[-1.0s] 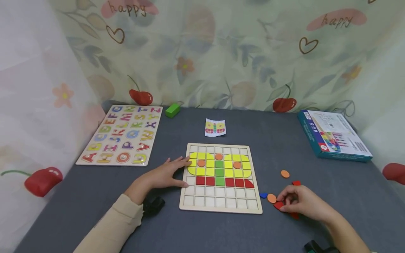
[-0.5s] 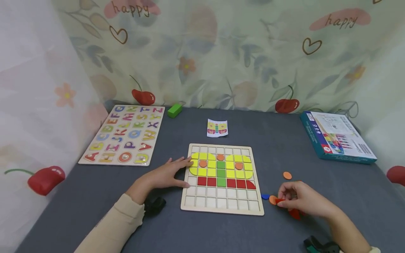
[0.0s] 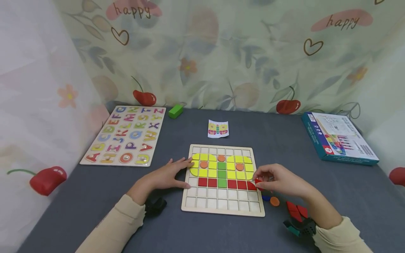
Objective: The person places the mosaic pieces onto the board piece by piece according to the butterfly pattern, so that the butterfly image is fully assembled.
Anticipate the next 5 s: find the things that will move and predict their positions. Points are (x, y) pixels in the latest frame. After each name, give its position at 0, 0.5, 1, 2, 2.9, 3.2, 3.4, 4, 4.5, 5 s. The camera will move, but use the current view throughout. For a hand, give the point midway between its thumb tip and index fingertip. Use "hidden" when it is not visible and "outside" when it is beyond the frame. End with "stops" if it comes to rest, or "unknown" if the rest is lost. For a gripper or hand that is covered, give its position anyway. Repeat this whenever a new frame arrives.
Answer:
red quarter-circle mosaic piece: (258, 182) (225, 179) (200, 178) (194, 181) stops
red quarter-circle mosaic piece: (301, 188) (301, 188) (301, 188) (301, 188) (301, 188) (301, 188) (301, 188) (299, 187) (295, 185) (272, 178)
right hand: (252, 181) (222, 175) (201, 173) (197, 177) (257, 172) (280, 173) (290, 178) (294, 184) (289, 180) (269, 173)

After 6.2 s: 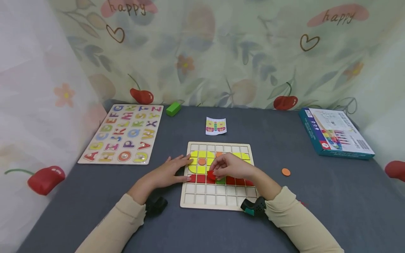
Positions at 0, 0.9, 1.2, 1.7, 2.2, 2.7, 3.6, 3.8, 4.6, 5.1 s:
red quarter-circle mosaic piece: (211, 175) (192, 187) stops
right hand: (212, 171) (193, 184) (192, 185) (190, 187) (190, 186) (192, 186) (197, 185) (210, 179) (264, 163) (280, 164)

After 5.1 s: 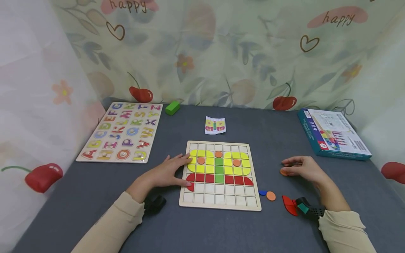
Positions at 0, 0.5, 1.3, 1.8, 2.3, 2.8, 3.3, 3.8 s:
orange round mosaic piece: (284, 171) (284, 171) (248, 170) (223, 172) (203, 183) (200, 187) stops
right hand: (279, 164) (279, 169) (244, 165) (223, 169) (203, 179) (201, 182) (214, 180) (241, 182)

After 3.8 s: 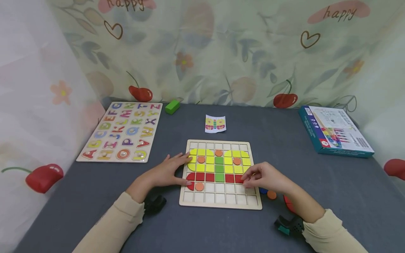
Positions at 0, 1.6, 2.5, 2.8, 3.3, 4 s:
red quarter-circle mosaic piece: hidden (298, 202) (274, 179) (257, 177) (230, 177) (210, 185)
right hand: (241, 181) (293, 198) (272, 176) (255, 175) (229, 173) (210, 180)

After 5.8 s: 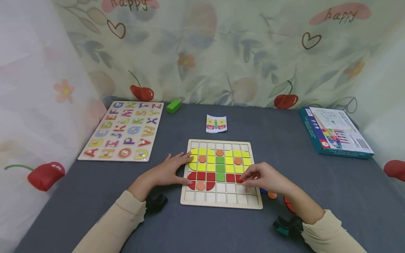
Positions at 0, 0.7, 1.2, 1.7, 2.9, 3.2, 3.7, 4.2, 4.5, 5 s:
blue semicircle mosaic piece: (264, 191) (264, 191) (264, 192) (258, 185) (221, 185) stops
right hand: (240, 181) (262, 188) (262, 190) (256, 183) (222, 183) (221, 184) (220, 185) (241, 185) (261, 187) (282, 194)

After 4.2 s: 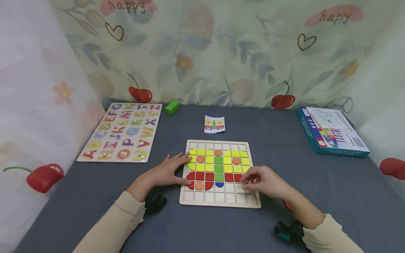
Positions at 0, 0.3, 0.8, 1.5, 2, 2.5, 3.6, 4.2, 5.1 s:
red quarter-circle mosaic piece: (288, 206) (288, 206) (288, 206) (290, 206) (283, 206) (256, 194) (229, 186) stops
right hand: (240, 184) (259, 186) (280, 192) (288, 202) (279, 198) (252, 188) (230, 185) (236, 183) (268, 188)

